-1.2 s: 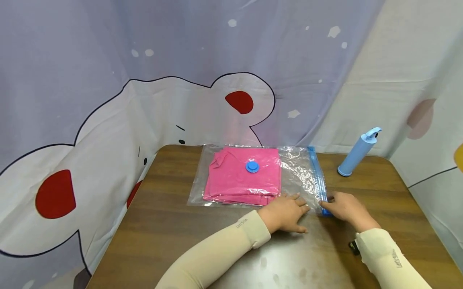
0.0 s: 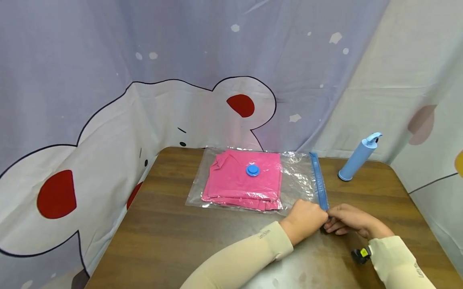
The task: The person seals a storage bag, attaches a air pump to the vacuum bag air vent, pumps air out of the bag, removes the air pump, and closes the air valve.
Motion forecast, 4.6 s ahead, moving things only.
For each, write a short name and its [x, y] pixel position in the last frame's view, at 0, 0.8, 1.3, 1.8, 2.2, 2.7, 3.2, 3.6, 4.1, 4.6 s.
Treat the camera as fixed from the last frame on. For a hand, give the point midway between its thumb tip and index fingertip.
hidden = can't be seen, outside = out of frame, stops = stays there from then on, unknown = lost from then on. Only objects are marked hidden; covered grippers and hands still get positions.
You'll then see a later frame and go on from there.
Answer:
small blue zipper slider clip: hidden hidden hidden [327, 206] [326, 206] [323, 197] [322, 192] [321, 187] [321, 183] [319, 178]
left hand: [314, 217] [314, 210] [314, 208] [315, 208] [315, 210] [315, 213] [315, 210] [315, 209] [316, 211] [316, 215]
right hand: [320, 216] [318, 209] [317, 205] [315, 201] [315, 202] [316, 197] [315, 192] [315, 188] [315, 184] [313, 179]

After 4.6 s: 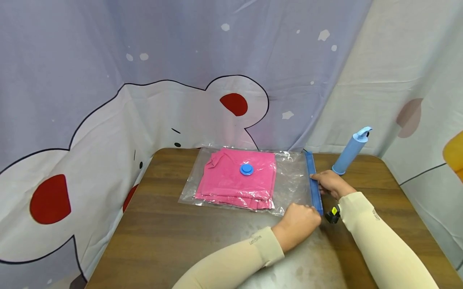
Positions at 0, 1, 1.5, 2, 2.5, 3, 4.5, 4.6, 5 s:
small blue zipper slider clip: [313, 177] [314, 173] [313, 169] [314, 166] [315, 163] [314, 154] stops
left hand: [308, 214] [305, 220] [303, 222] [301, 228] [298, 231] [301, 224] [222, 173] [222, 173] [223, 176]
right hand: [307, 178] [307, 174] [306, 171] [307, 169] [307, 164] [305, 171] [314, 173] [304, 169] [253, 167]

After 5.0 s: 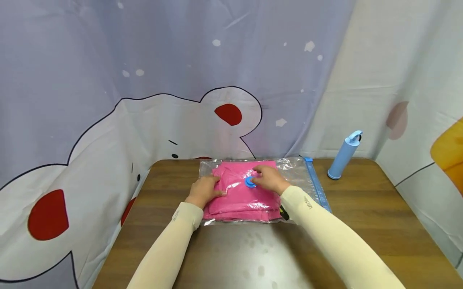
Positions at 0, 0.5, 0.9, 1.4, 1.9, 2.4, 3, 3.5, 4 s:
left hand: [221, 185] [216, 175] [216, 178] stops

